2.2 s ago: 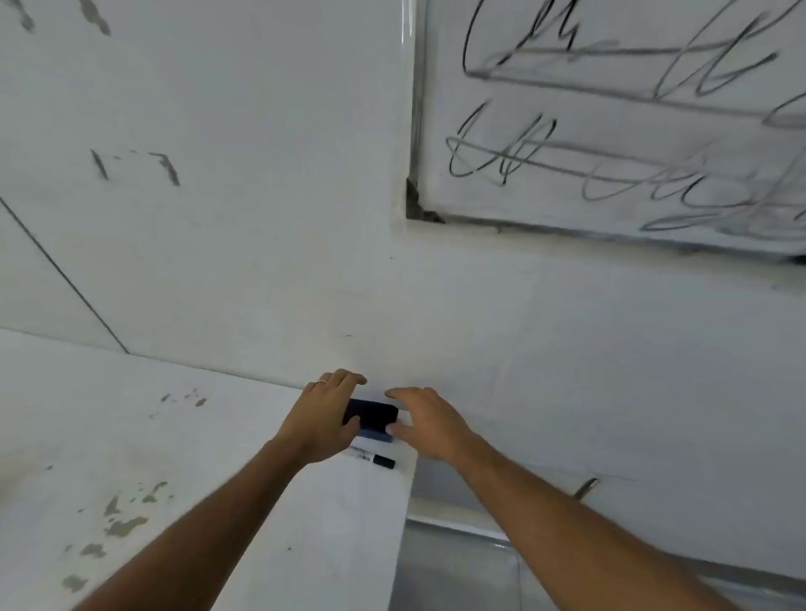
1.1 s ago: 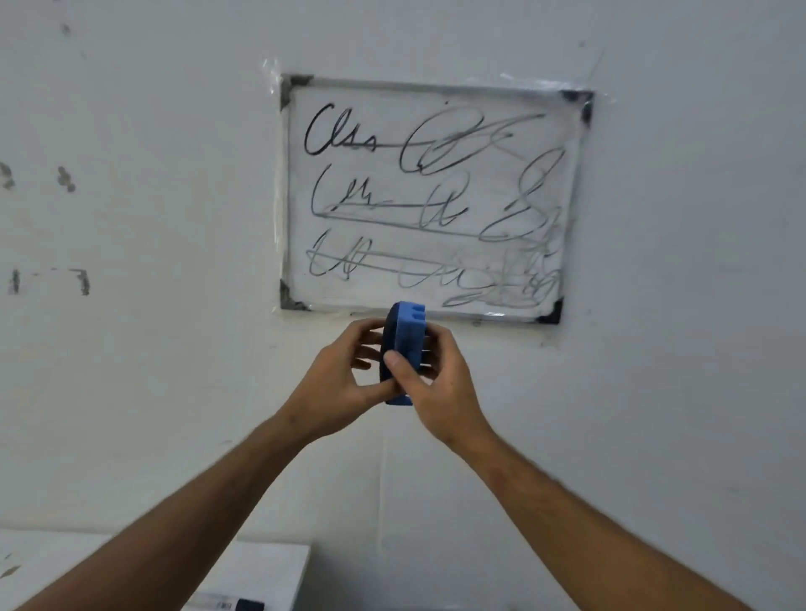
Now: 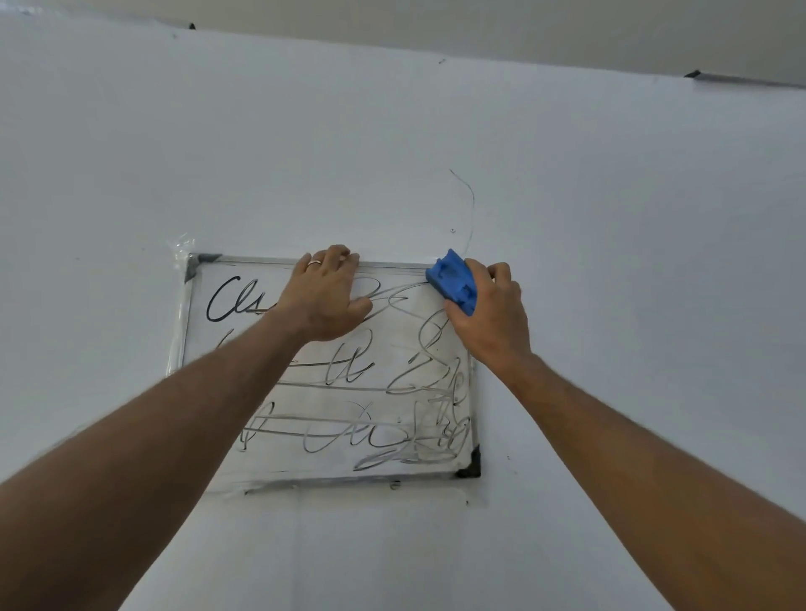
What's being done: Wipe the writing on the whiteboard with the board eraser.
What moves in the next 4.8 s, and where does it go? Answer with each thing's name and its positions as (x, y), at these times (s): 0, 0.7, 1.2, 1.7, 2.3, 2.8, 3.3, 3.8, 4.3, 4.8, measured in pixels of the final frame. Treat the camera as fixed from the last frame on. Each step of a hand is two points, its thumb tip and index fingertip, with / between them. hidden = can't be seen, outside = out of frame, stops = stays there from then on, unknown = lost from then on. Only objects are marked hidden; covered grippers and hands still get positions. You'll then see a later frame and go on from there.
blue board eraser: (456, 283) (430, 282) (443, 289) (412, 302) (387, 294) (387, 277) (366, 304) (350, 281) (346, 297) (315, 290)
left hand: (365, 297)/(352, 258) (339, 303)/(334, 256) (317, 310)/(312, 261) (312, 312)/(311, 260) (277, 306)/(275, 257) (275, 309)/(274, 257) (273, 311)/(271, 259) (238, 307)/(238, 257) (223, 306)/(232, 258) (220, 307)/(215, 253)
right hand: (449, 302)/(469, 264) (424, 304)/(441, 265) (437, 308)/(457, 269) (409, 324)/(423, 283) (386, 318)/(400, 276) (383, 297)/(399, 256) (366, 327)/(377, 282) (347, 302)/(365, 262) (344, 321)/(357, 275) (316, 314)/(330, 270)

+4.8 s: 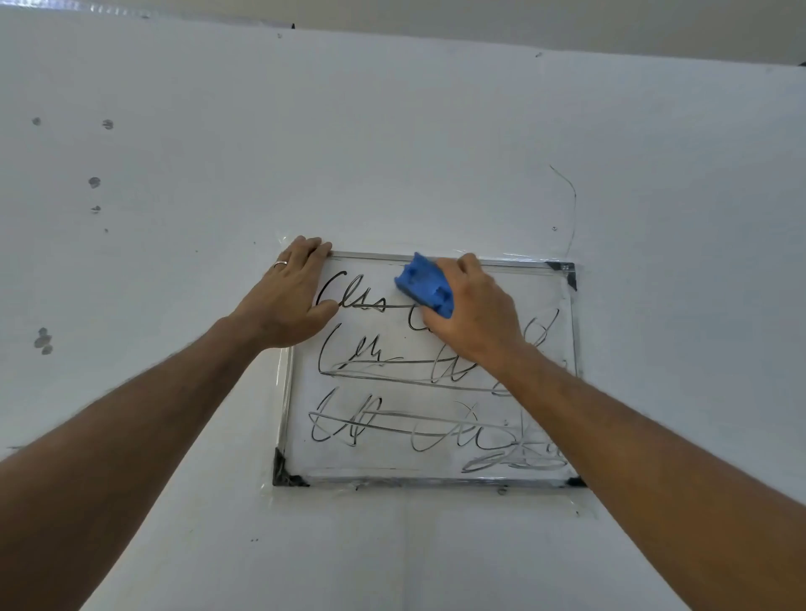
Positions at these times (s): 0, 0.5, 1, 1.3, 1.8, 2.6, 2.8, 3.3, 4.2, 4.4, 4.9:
blue board eraser: (427, 286) (418, 278) (374, 290) (359, 286) (347, 271) (365, 263) (350, 260) (306, 298) (316, 319) (320, 294) (339, 319)
left hand: (332, 300)/(323, 247) (320, 303)/(317, 246) (290, 286)/(315, 245) (290, 290)/(312, 245) (286, 293)/(309, 242) (383, 277)/(360, 280) (375, 265)/(350, 264) (307, 318)/(301, 255) (317, 345)/(319, 296) (322, 317)/(320, 271) (339, 345)/(344, 300)
right hand: (424, 310)/(438, 266) (415, 305)/(427, 260) (376, 315)/(383, 270) (361, 312)/(367, 266) (351, 295)/(361, 251) (360, 302)/(386, 253) (344, 316)/(364, 252) (459, 279)/(464, 252) (471, 276)/(466, 262) (477, 276)/(467, 260) (522, 294)/(514, 262)

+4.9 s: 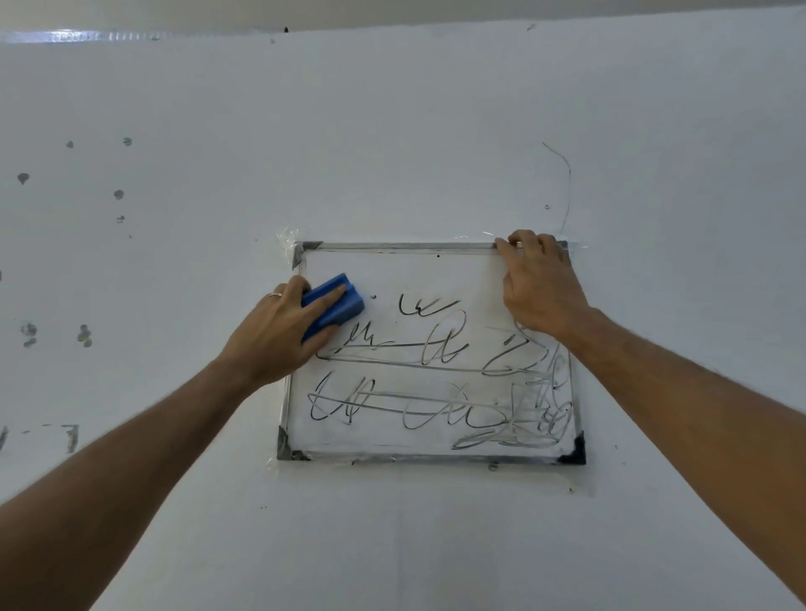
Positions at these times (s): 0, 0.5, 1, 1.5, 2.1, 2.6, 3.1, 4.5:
blue board eraser: (331, 306) (327, 282) (365, 290) (359, 303) (425, 294) (413, 311) (463, 294) (555, 285)
left hand: (332, 331)/(335, 288) (332, 301)/(329, 259) (369, 310)/(369, 268) (362, 322)/(365, 279) (426, 313)/(430, 269) (416, 328)/(424, 284) (475, 316)/(445, 261) (440, 296)/(424, 238)
right hand: (512, 274)/(505, 242) (548, 275)/(549, 240) (553, 321)/(563, 282) (571, 320)/(567, 280) (574, 321)/(567, 286) (573, 325)/(567, 286) (496, 304)/(507, 292) (555, 312)/(571, 277)

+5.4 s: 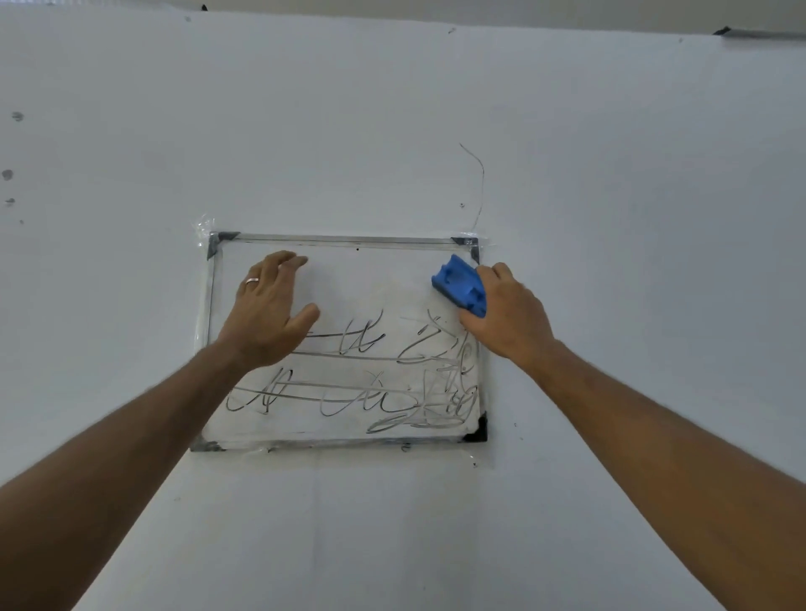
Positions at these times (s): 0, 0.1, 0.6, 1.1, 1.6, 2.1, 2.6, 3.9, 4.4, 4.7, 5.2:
blue board eraser: (462, 286) (455, 312) (464, 296) (465, 316) (432, 328) (422, 297) (405, 325) (367, 316) (334, 327) (309, 328) (334, 307)
left hand: (314, 307)/(304, 263) (281, 315)/(267, 272) (245, 339)/(222, 289) (233, 350)/(214, 295) (237, 357)/(214, 296) (239, 359)/(216, 298) (236, 359)/(215, 297) (233, 361)/(214, 297) (230, 362)/(213, 298) (228, 362)/(213, 298) (224, 363)/(214, 301)
right hand: (462, 312)/(477, 278) (458, 336)/(470, 300) (463, 323)/(477, 289) (464, 341)/(478, 304) (434, 352)/(444, 318) (419, 324)/(436, 291) (405, 349)/(416, 310) (366, 342)/(381, 303) (339, 352)/(349, 315) (316, 355)/(326, 319) (337, 334)/(348, 296)

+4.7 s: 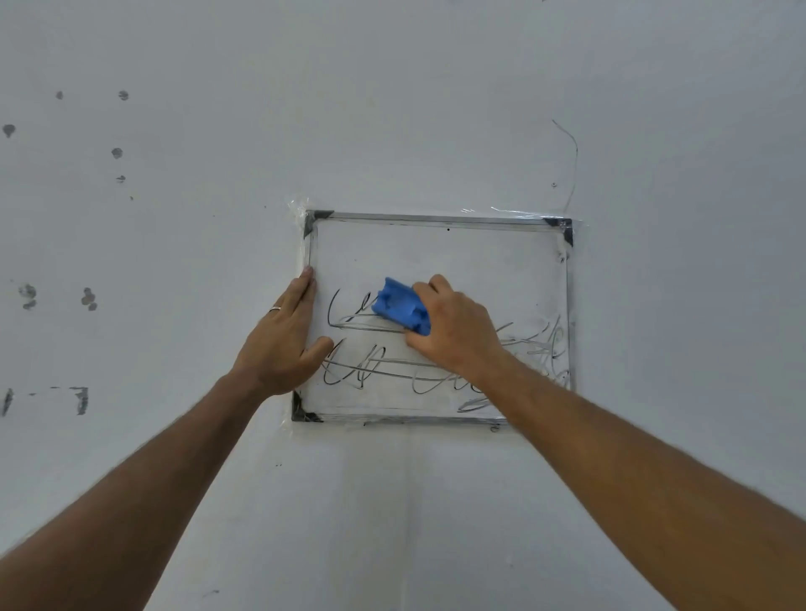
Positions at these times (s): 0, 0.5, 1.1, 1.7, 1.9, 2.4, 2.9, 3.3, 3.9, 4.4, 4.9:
blue board eraser: (403, 306) (426, 286) (404, 299) (385, 305) (366, 302) (365, 284) (350, 311) (346, 310) (328, 324) (317, 327) (327, 303)
left hand: (329, 337)/(311, 275) (324, 338)/(311, 278) (325, 338)/(311, 278) (325, 341)/(310, 279) (327, 341)/(311, 279) (323, 346)/(309, 280) (319, 343)/(307, 278) (348, 343)/(332, 280) (328, 354)/(313, 311) (316, 365)/(333, 320) (328, 337)/(343, 294)
right hand: (410, 333)/(418, 298) (431, 313)/(440, 276) (410, 324)/(417, 286) (392, 330)/(400, 296) (373, 330)/(384, 301) (374, 308)/(382, 279) (362, 330)/(363, 296) (360, 328)/(355, 290) (464, 319)/(489, 284) (550, 336)/(568, 319) (571, 333)/(566, 337)

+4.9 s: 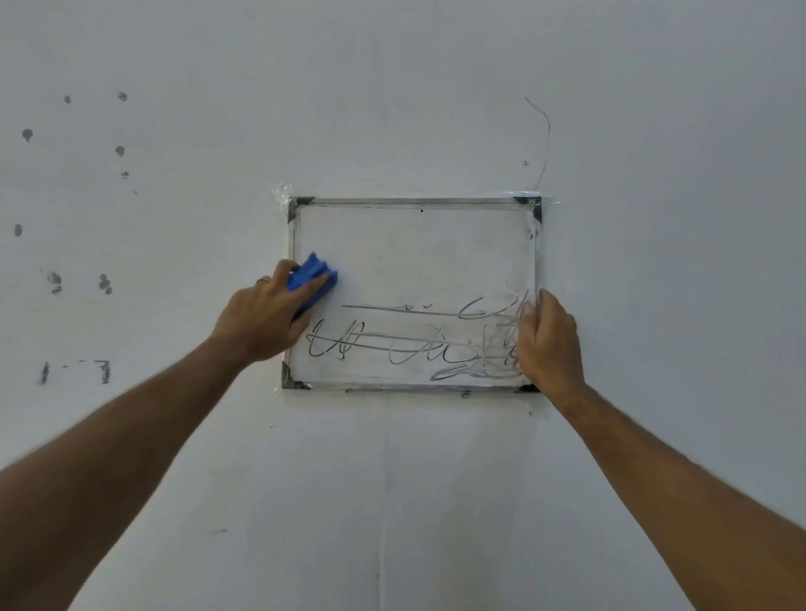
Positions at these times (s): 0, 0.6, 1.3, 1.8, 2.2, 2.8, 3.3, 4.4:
blue board eraser: (309, 283) (341, 285) (399, 299) (413, 311) (437, 293) (465, 311) (511, 304) (534, 318)
left hand: (310, 314)/(322, 275) (337, 315)/(353, 275) (390, 330)/(413, 291) (399, 332)/(429, 301) (430, 319)/(454, 284) (454, 330)/(484, 304) (509, 334)/(493, 285) (331, 323)/(301, 286)
right hand: (532, 306)/(531, 311) (532, 308)/(529, 318) (533, 307)/(531, 305) (536, 308)/(531, 305) (536, 309)/(530, 310) (543, 311)/(534, 309) (506, 299)/(519, 303) (531, 338)/(534, 302)

